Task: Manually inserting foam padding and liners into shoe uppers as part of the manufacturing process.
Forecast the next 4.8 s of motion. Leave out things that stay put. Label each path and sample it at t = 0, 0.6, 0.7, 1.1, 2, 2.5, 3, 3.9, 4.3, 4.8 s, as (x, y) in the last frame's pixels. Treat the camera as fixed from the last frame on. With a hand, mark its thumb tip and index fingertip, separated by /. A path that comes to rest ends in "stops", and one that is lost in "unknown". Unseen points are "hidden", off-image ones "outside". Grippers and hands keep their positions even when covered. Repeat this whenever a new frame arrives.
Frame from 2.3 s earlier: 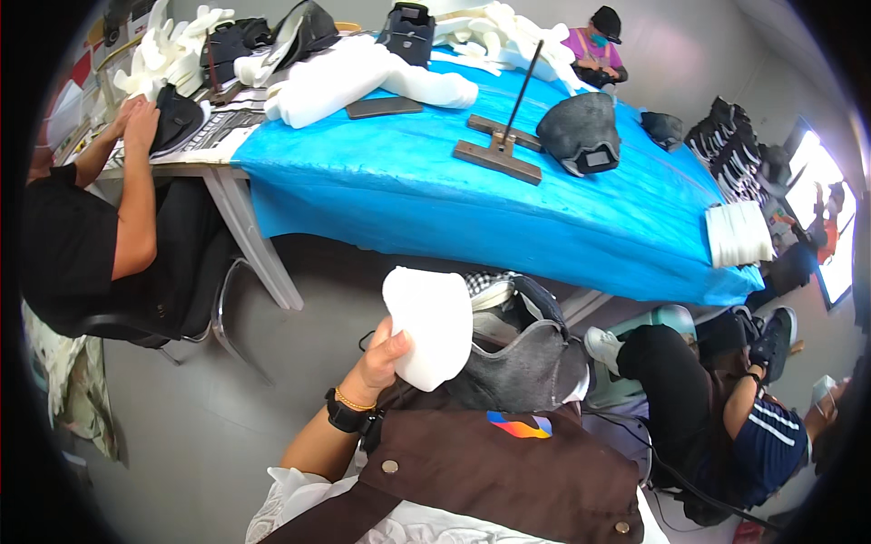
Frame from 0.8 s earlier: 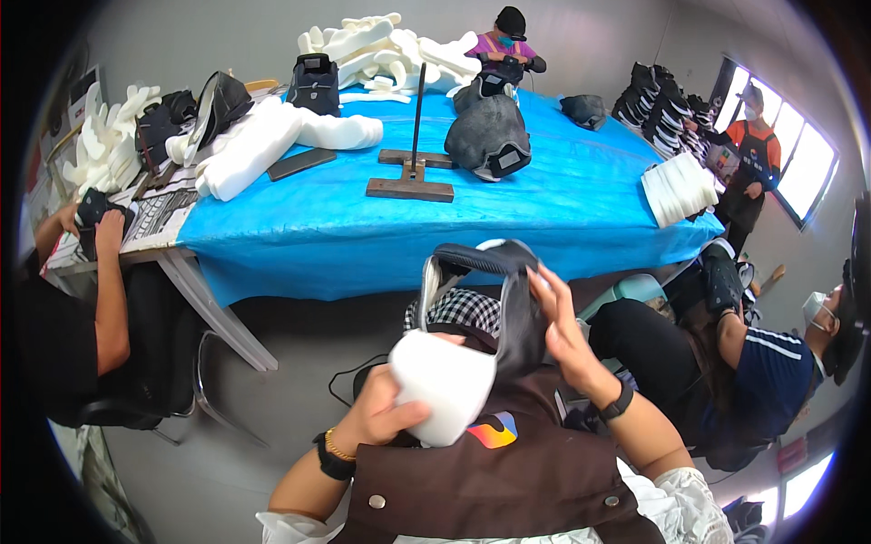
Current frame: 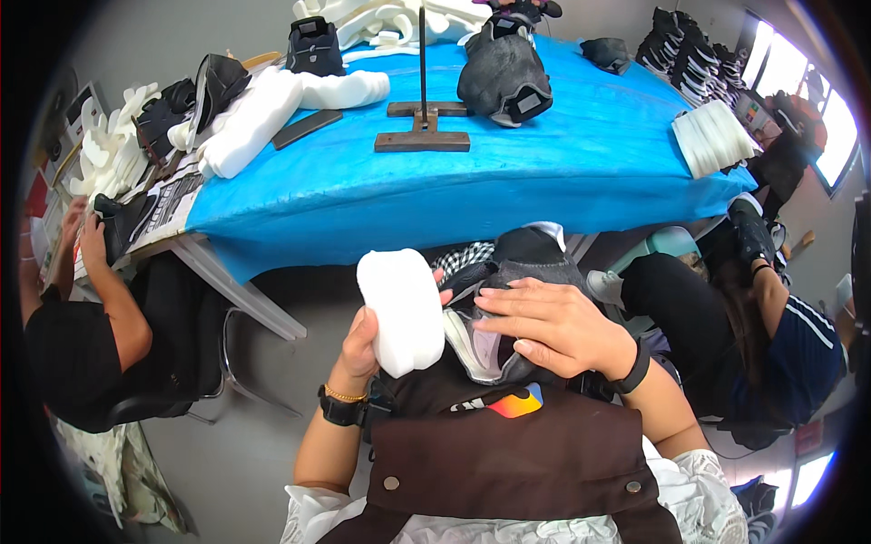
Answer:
white foam padding piece: (401, 311) (401, 309) (407, 311) (410, 312) (406, 348) (403, 357) (286, 262) (445, 343) (446, 347) (447, 351)
dark grey shoe upper: (510, 302) (487, 295) (493, 291) (520, 270) (520, 306) (515, 302) (481, 307) (488, 327) (489, 333) (491, 334)
left hand: (372, 311)/(419, 264) (379, 298)/(412, 294) (379, 297)/(415, 294) (371, 299)/(420, 286) (386, 341)/(421, 339) (375, 351)/(404, 341) (251, 305)/(306, 220) (442, 355)/(430, 325) (442, 362)/(434, 328) (444, 367)/(437, 331)
right hand: (519, 338)/(487, 317) (518, 357)/(515, 292) (500, 382)/(502, 298) (552, 312)/(560, 212) (545, 329)/(551, 234) (523, 315)/(542, 231) (484, 331)/(500, 243) (496, 364)/(505, 269) (497, 377)/(506, 280) (498, 382)/(503, 285)

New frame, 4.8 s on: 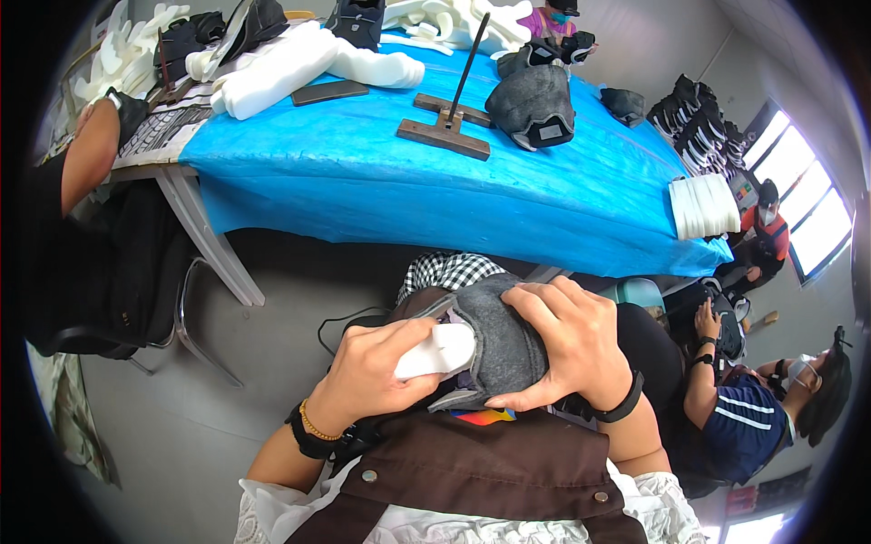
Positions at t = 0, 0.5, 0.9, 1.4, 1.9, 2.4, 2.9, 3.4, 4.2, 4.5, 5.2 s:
white foam padding piece: (438, 350) (449, 347) (464, 347) (480, 348) (469, 353) (476, 353) (463, 359) (454, 358) (459, 319) stops
dark grey shoe upper: (497, 340) (498, 326) (490, 288) (490, 279) (477, 280) (468, 287) (462, 291) (457, 288) stops
left hand: (431, 365)/(433, 327) (453, 360)/(448, 316) (469, 357)/(451, 317) (478, 362)/(463, 332) (450, 339)/(443, 314) (460, 363)/(455, 322) (442, 342)/(443, 314) (436, 324)/(432, 327) (442, 339)/(428, 312) (435, 331)/(420, 313) (429, 316)/(402, 332)
right hand: (488, 388)/(514, 295) (492, 385)/(506, 286) (517, 385)/(502, 276) (470, 364)/(505, 271) (489, 349)/(495, 269) (484, 356)/(488, 276) (490, 362)/(480, 285) (480, 367)/(465, 290) (488, 334)/(476, 275) (487, 335)/(484, 272) (483, 343)/(483, 276)

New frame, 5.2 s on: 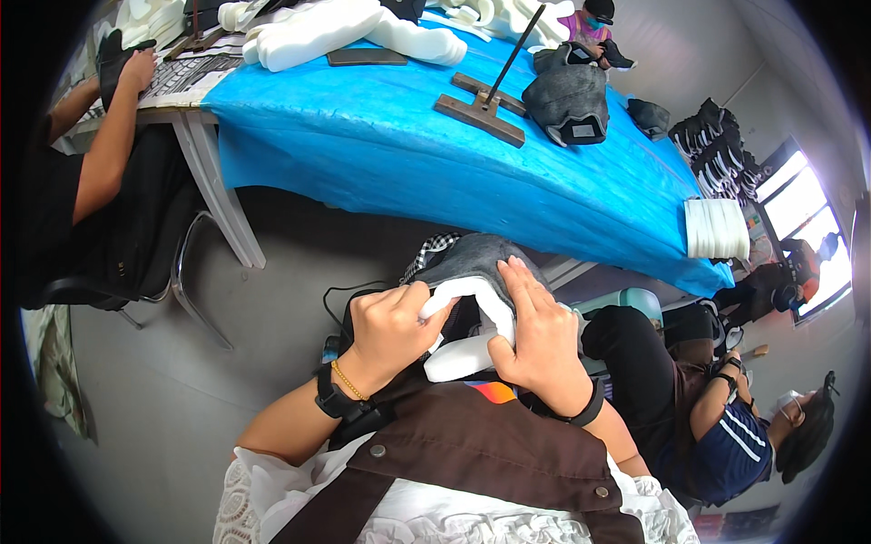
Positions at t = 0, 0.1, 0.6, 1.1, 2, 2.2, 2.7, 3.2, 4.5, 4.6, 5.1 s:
white foam padding piece: (483, 299) (484, 299) (468, 319) (468, 347) (481, 326) (473, 334) (501, 305) (498, 308) stops
dark grey shoe upper: (479, 268) (478, 267) (477, 281) (477, 289) (479, 287) (475, 289) (491, 273) stops
left hand: (449, 296)/(421, 308) (442, 294)/(409, 306) (428, 295)/(406, 299) (445, 310)/(475, 284) (428, 317)/(424, 262) (417, 310)/(425, 270) (444, 311)/(426, 278) (434, 308)/(423, 305) (453, 305)/(438, 309) (455, 308)/(440, 312) (481, 335)/(456, 333)
right hand: (502, 329)/(511, 261) (503, 330)/(512, 262) (504, 355)/(499, 291) (495, 357)/(487, 294) (512, 354)/(507, 287) (509, 361)/(501, 295) (519, 348)/(533, 283) (511, 344)/(525, 281) (502, 352)/(527, 288) (501, 350)/(526, 287) (500, 343)/(525, 280)

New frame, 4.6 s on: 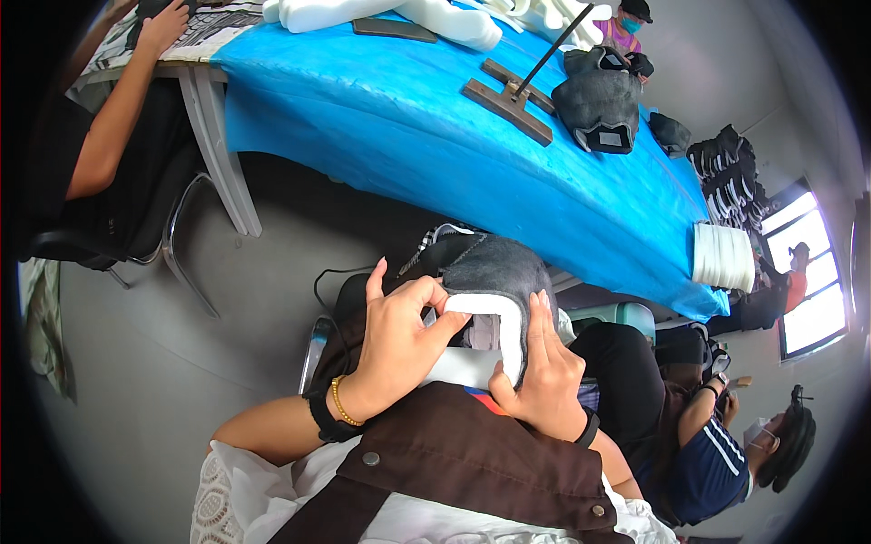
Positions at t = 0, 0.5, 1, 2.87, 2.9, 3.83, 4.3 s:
white foam padding piece: (505, 311) (501, 317) (510, 307) (483, 344) (484, 343) (446, 297) (434, 296)
dark grey shoe upper: (498, 276) (497, 275) (495, 273) (497, 273) (500, 272) (512, 295) (494, 286)
left hand: (462, 311)/(446, 313) (486, 342)/(460, 337) (447, 291)/(434, 287) (473, 291)/(510, 262) (477, 284)/(510, 259) (428, 249)/(423, 207) (445, 267)/(465, 263)
right hand: (503, 359)/(538, 297) (503, 352)/(538, 290) (518, 354)/(542, 288) (498, 355)/(516, 276) (497, 355)/(519, 274) (554, 294)/(556, 282) (534, 285)/(561, 255)

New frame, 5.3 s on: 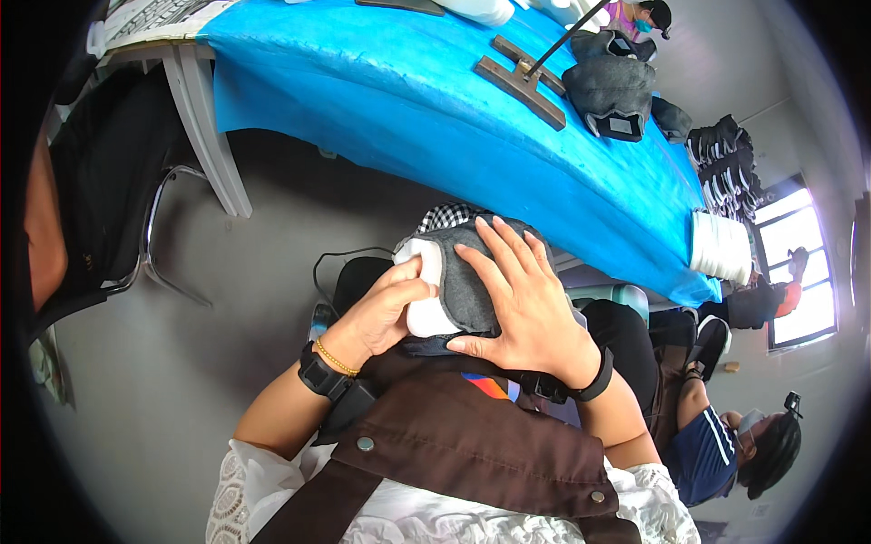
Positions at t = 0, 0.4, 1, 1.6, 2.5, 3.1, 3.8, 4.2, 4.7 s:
white foam padding piece: (425, 287) (421, 280) (436, 277) (445, 270) (448, 284) (447, 283) (448, 287) (451, 285) (442, 290)
dark grey shoe upper: (476, 279) (471, 279) (485, 274) (497, 265) (494, 268) (486, 277) stops
left hand: (432, 286)/(455, 254) (425, 275)/(422, 274) (449, 271)/(443, 272) (465, 247)/(478, 232) (464, 269)/(442, 282) (461, 301)/(468, 285) (449, 310)/(458, 291) (462, 313)/(459, 298) (481, 320)/(466, 299)
right hand: (452, 337)/(468, 241) (468, 315)/(475, 240) (486, 311)/(477, 230) (483, 308)/(505, 222) (505, 307)/(503, 239) (497, 332)/(498, 264) (490, 339)/(489, 265) (478, 347)/(458, 278) (478, 350)/(483, 274)

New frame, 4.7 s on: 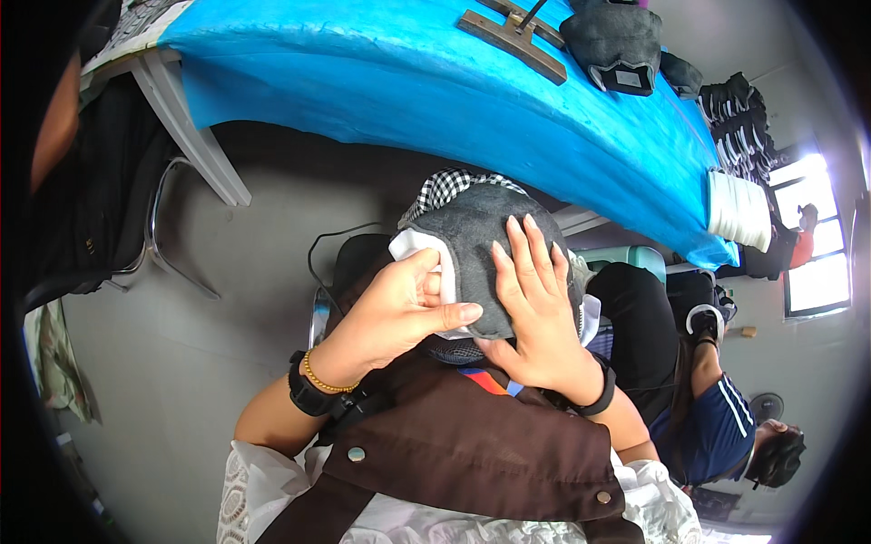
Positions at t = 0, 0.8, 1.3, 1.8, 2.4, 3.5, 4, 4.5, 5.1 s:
white foam padding piece: (440, 269) (452, 269) (543, 238) (542, 271) (523, 276) (498, 279) (480, 273) (488, 278) (497, 277)
dark grey shoe upper: (490, 256) (519, 252) (595, 259) (584, 284) (557, 290) (529, 287) (514, 289) (521, 289) (526, 289)
left hand: (484, 301)/(467, 277) (499, 349)/(472, 319) (572, 267)/(540, 261) (559, 294)/(541, 302) (543, 320)/(536, 300) (519, 293)/(505, 291) (490, 277)/(469, 291) (492, 279)/(482, 296) (505, 276)/(498, 297)
right hand: (485, 331)/(485, 248) (601, 275)/(548, 251) (681, 237)/(645, 225) (645, 217)/(612, 208) (568, 279)/(565, 213) (535, 264)/(522, 215) (517, 266)/(513, 218) (505, 281)/(499, 217) (516, 280)/(509, 220)

